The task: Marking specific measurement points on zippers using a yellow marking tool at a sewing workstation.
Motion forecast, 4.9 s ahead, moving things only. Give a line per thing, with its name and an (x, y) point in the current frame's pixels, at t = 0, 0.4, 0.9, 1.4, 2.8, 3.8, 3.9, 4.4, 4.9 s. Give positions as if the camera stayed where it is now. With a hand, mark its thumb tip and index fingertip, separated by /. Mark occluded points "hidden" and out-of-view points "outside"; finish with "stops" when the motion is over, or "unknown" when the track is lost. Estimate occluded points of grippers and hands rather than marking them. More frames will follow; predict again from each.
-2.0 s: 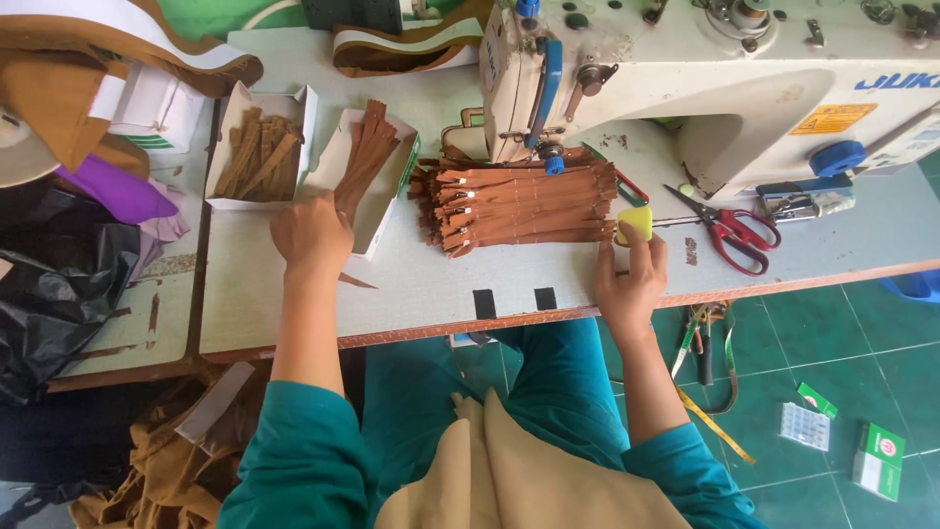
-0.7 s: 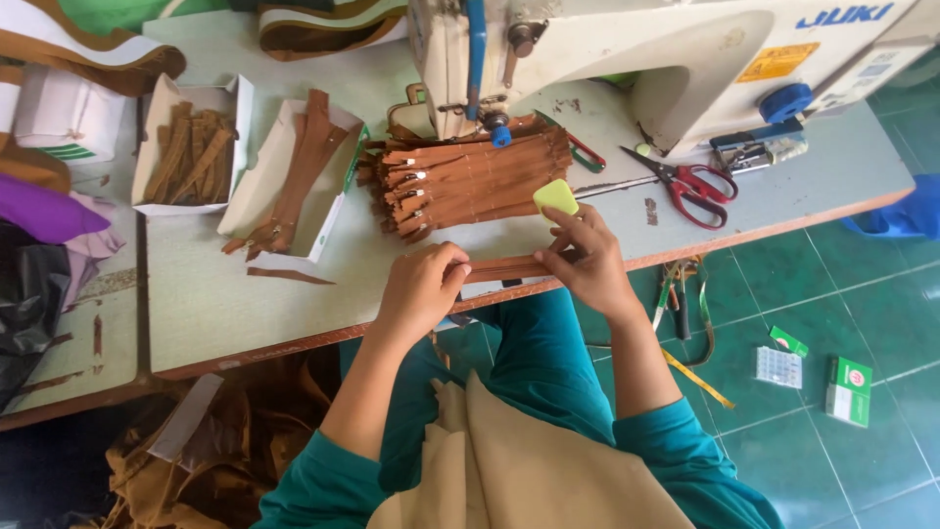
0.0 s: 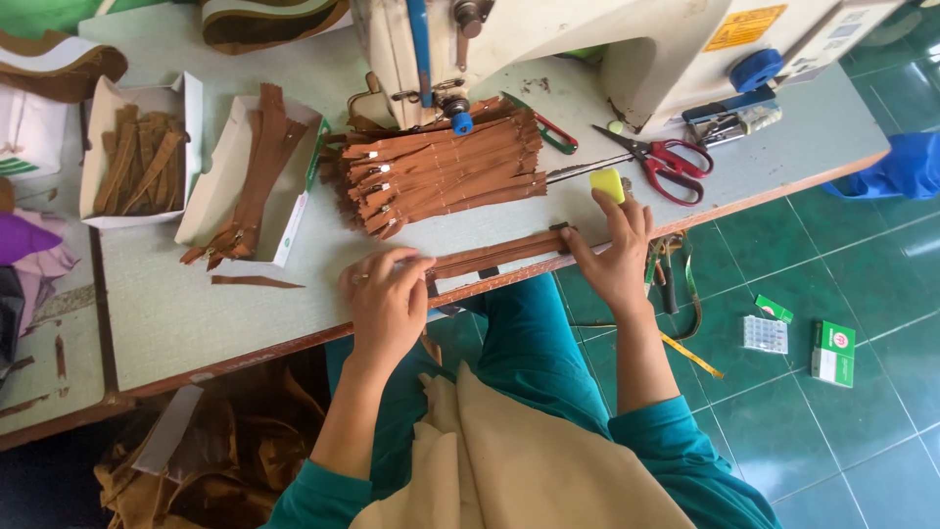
yellow tailor's chalk: (607, 185) (592, 186) (594, 190) (598, 190) (604, 191) (602, 189) (603, 188) (574, 235) (562, 234)
left hand: (420, 278)/(432, 264) (413, 287)/(420, 278) (433, 280)/(436, 276) (428, 280)/(428, 274) (425, 279)/(426, 273) (550, 241)/(547, 234) stops
right hand: (566, 230)/(594, 193) (552, 233)/(580, 196) (558, 232)/(582, 200) (559, 231)/(585, 200) (565, 227)/(591, 198) (567, 226)/(590, 197) (567, 225)/(591, 196) (577, 252)/(584, 221) (572, 252)/(566, 226)

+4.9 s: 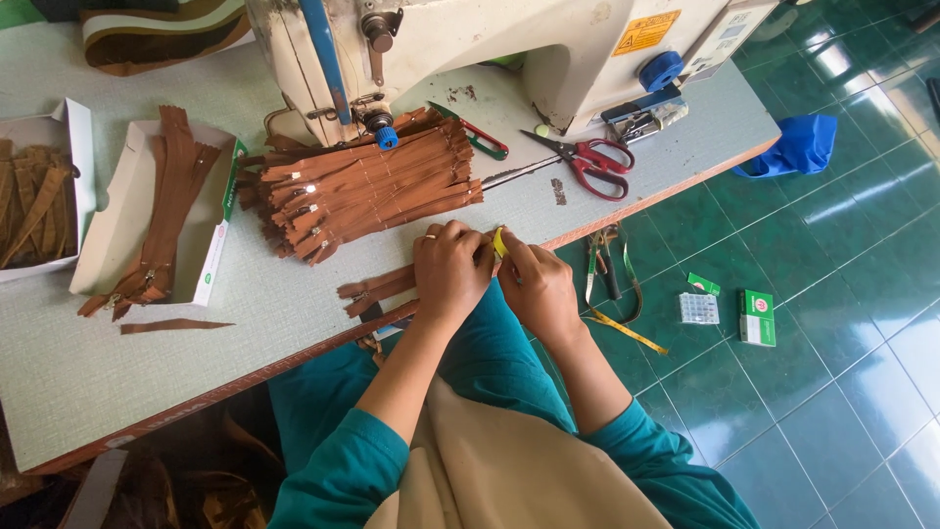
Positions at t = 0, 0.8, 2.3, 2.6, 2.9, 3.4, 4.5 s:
yellow tailor's chalk: (499, 241) (492, 228) (520, 217) (460, 246) (443, 250) (439, 244) (461, 239)
brown zipper: (414, 278) (415, 275) (440, 260) (438, 261) stops
left hand: (485, 245)/(485, 246) (487, 247)/(485, 243) (428, 268)/(430, 265) stops
right hand: (511, 257)/(502, 233) (503, 240)/(492, 215) (528, 236)/(503, 235) (469, 258)/(463, 227) (449, 264)/(446, 236) (450, 261)/(445, 237) (471, 257)/(449, 257)

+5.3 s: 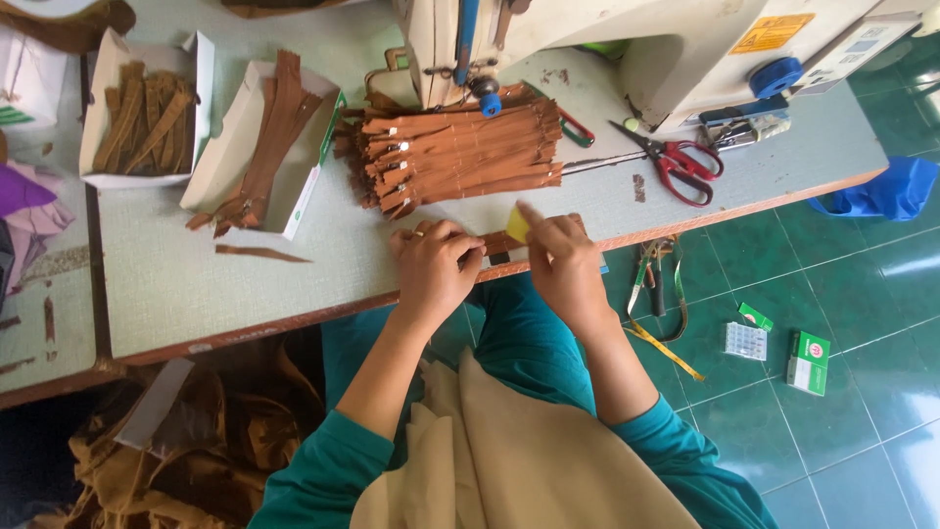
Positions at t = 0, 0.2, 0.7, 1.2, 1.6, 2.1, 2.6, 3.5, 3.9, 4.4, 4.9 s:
yellow tailor's chalk: (519, 225) (499, 234) (485, 225) (494, 246) (510, 248) (496, 214) (497, 212) (490, 224) (457, 258) (462, 245) (451, 241)
left hand: (481, 247)/(478, 248) (480, 248)/(477, 250) (483, 247)/(478, 250) (481, 244)/(479, 247) (477, 247)/(479, 248) (482, 247)/(480, 247) (407, 245)/(419, 237) (435, 260)/(440, 257) (444, 260)/(440, 257) stops
right hand: (537, 233)/(515, 211) (507, 246)/(504, 218) (496, 240)/(493, 216) (503, 262)/(503, 239) (514, 263)/(512, 237) (504, 230)/(500, 198) (505, 228)/(501, 195) (499, 237)/(498, 210) (465, 269)/(463, 247) (472, 256)/(466, 231) (459, 250)/(454, 229)

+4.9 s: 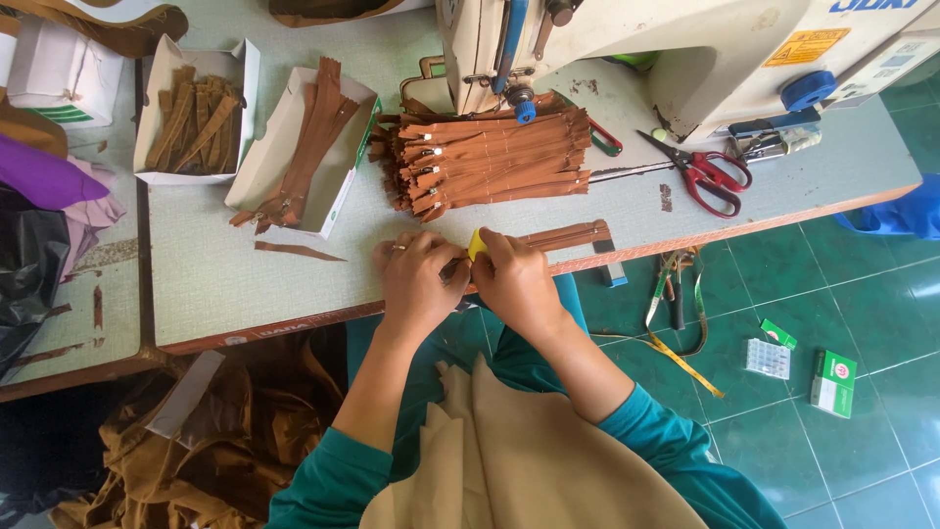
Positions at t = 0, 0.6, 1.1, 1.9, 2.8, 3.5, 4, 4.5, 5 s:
yellow tailor's chalk: (477, 244) (487, 245) (543, 209) (611, 194) (649, 197) (651, 201) (667, 200) (653, 198) (625, 213)
left hand: (471, 261)/(462, 259) (472, 262)/(466, 259) (465, 265)/(465, 261) (465, 250)/(462, 247) (465, 261)/(466, 257) (514, 243)/(515, 236) (586, 236)/(587, 229) stops
right hand: (485, 253)/(481, 232) (492, 257)/(495, 236) (550, 231)/(541, 212) (601, 222)/(600, 203) (608, 224)/(637, 202) (606, 225)/(640, 201) (634, 218)/(656, 199) (607, 223)/(642, 199) (624, 225)/(644, 192)

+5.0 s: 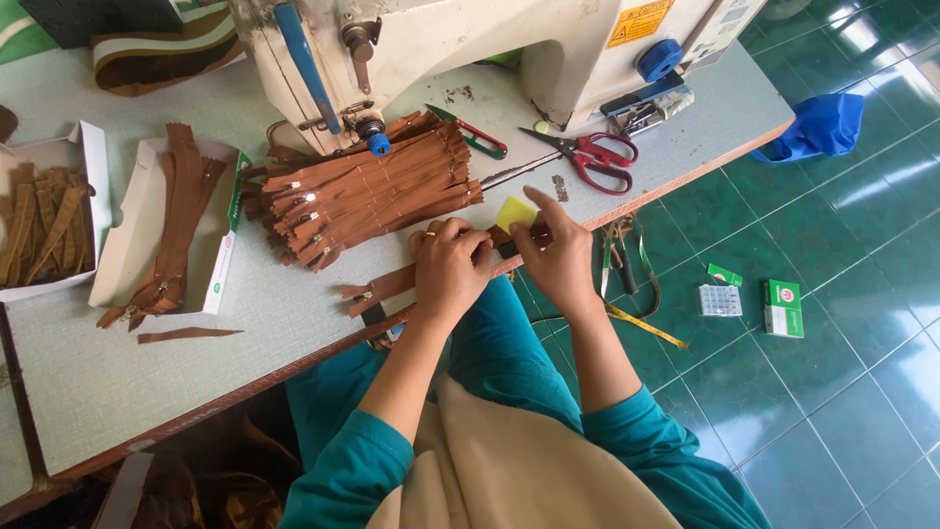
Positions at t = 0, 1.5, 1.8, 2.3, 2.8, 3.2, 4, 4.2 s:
yellow tailor's chalk: (515, 215) (503, 238) (508, 238) (522, 214) (521, 214) (525, 208) (435, 248) (441, 247)
brown zipper: (416, 275) (416, 274) (416, 274) (417, 273) (445, 256) (435, 261) stops
left hand: (487, 242)/(487, 238) (487, 239)/(491, 238) (488, 239)/(491, 236) (485, 243)/(487, 237) (434, 264)/(442, 257) (421, 270)/(429, 262) (428, 267)/(426, 271) (426, 266)/(428, 271)
right hand: (518, 226)/(527, 190) (514, 250)/(509, 232) (517, 246)/(509, 228) (530, 230)/(509, 230) (525, 227)/(508, 230) (535, 224)/(508, 216) (442, 261)/(437, 239) (450, 261)/(448, 238)

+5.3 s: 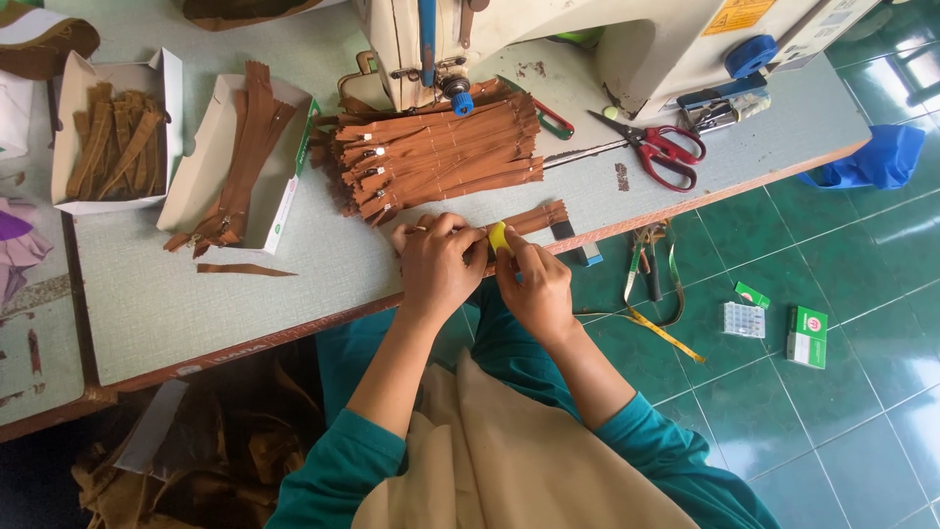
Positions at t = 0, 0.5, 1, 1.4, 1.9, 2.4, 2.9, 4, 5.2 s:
yellow tailor's chalk: (498, 237) (508, 194) (505, 197) (480, 226) (473, 223) (482, 244) (485, 243) (484, 206) (440, 241)
left hand: (485, 237)/(483, 240) (479, 241)/(482, 239) (459, 245)/(467, 242) (471, 244)/(465, 243) (466, 245)/(463, 248) (467, 242)/(464, 243) (467, 243)/(464, 246) (411, 249)/(413, 244) (418, 255)/(417, 254)
right hand: (505, 252)/(506, 232) (515, 200)/(516, 175) (509, 208)/(508, 181) (488, 237)/(484, 213) (479, 237)/(478, 217) (491, 256)/(491, 235) (494, 255)/(492, 234) (494, 215)/(491, 190) (449, 249)/(446, 226)

